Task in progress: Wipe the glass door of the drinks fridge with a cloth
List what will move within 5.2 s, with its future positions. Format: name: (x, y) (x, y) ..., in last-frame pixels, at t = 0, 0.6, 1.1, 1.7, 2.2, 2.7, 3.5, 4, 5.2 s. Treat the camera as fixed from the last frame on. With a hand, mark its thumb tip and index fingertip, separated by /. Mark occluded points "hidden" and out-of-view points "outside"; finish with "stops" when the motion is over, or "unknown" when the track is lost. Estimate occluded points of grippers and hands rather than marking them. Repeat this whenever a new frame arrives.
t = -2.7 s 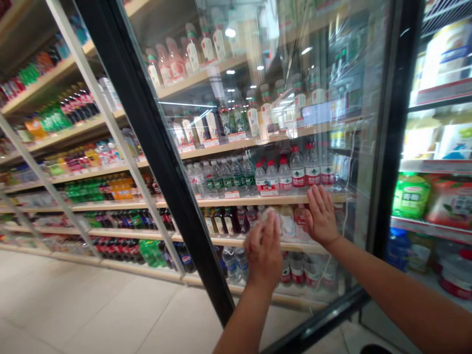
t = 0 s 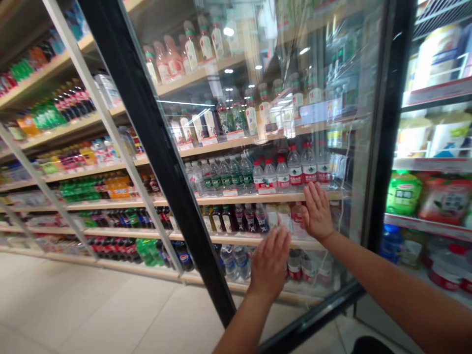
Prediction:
small crumpled pale cloth: (282, 231) (274, 226) (269, 219) (254, 210) (273, 211) (292, 216) (278, 235) (282, 242) (283, 234)
left hand: (275, 247)/(282, 229) (276, 244)/(287, 228) (270, 241)/(278, 223) (263, 236)/(267, 217) (272, 228)/(277, 210) (287, 228)/(297, 210) (274, 252)/(281, 236) (276, 256)/(284, 239) (294, 275)/(278, 234)

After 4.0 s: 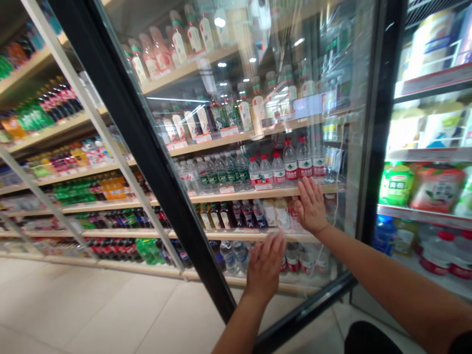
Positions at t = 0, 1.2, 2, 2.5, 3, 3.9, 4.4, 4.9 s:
small crumpled pale cloth: (277, 237) (277, 229) (287, 231) (268, 215) (258, 194) (305, 179) (331, 177) (347, 191)
left hand: (272, 250)/(279, 233) (288, 268)/(272, 230) (257, 237)/(252, 223) stops
right hand: (297, 202)/(300, 184) (280, 254)/(277, 231) (289, 242)/(287, 226) (271, 232)/(264, 217) (267, 215)/(262, 197) (305, 200)/(309, 180) (325, 194)/(333, 176) (337, 201)/(347, 188)

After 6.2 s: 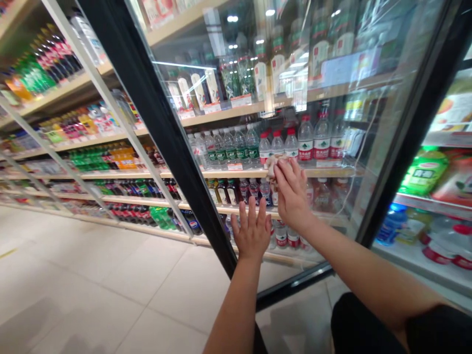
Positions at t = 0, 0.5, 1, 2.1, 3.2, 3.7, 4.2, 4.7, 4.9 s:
small crumpled pale cloth: (276, 167) (272, 168) (311, 176) (375, 178) (298, 171) (302, 194) (301, 208) (314, 213) (325, 200)
right hand: (283, 194)/(278, 174) (279, 193)/(272, 173) (308, 191)/(309, 171) (362, 182)/(375, 170) (298, 194)/(297, 173) (301, 216)/(296, 200) (300, 223)/(296, 209) (311, 223)/(314, 209) (319, 216)/(322, 200)

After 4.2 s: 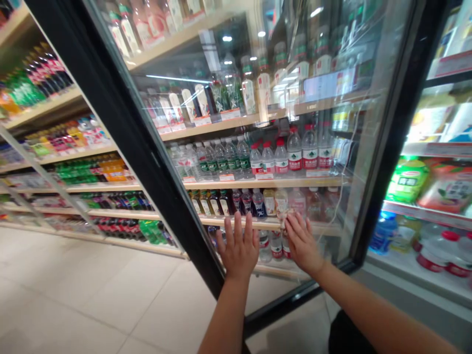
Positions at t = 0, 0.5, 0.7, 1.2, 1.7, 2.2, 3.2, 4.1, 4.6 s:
small crumpled pale cloth: (290, 220) (304, 225) (314, 211) (340, 205) (336, 191) (310, 198) (311, 207) (329, 183) (281, 203)
right hand: (291, 236)/(285, 222) (302, 236)/(303, 221) (309, 228)/(311, 211) (331, 217)/(342, 203) (329, 201)/(340, 186) (303, 214)/(311, 196) (304, 224)/(309, 209) (319, 198)/(330, 179) (281, 214)/(281, 197)

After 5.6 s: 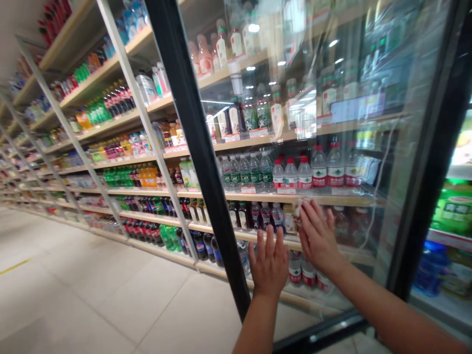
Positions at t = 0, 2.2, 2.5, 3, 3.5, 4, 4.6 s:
small crumpled pale cloth: (302, 210) (397, 194) (354, 202) (315, 215) (288, 222) (313, 204) (356, 192)
right hand: (303, 228)/(301, 210) (379, 195)/(392, 181) (346, 212)/(358, 192) (310, 227)/(311, 207) (294, 237)/(285, 220) (315, 225)/(312, 206) (346, 211)/(355, 191)

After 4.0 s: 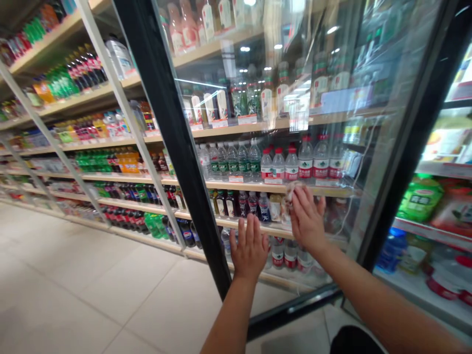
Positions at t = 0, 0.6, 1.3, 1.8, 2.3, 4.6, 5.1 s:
small crumpled pale cloth: (294, 194) (335, 184) (374, 201) (366, 194) (303, 186) (284, 197) (276, 201)
black-framed glass fridge door: (284, 140) (283, 140) (278, 141) (281, 141) (283, 141) (267, 142) (266, 146)
right hand: (294, 214)/(293, 195) (325, 202)/(335, 183) (364, 204)/(374, 197) (352, 201)/(364, 190) (297, 209)/(300, 189) (287, 223)/(280, 204) (280, 224)/(272, 206)

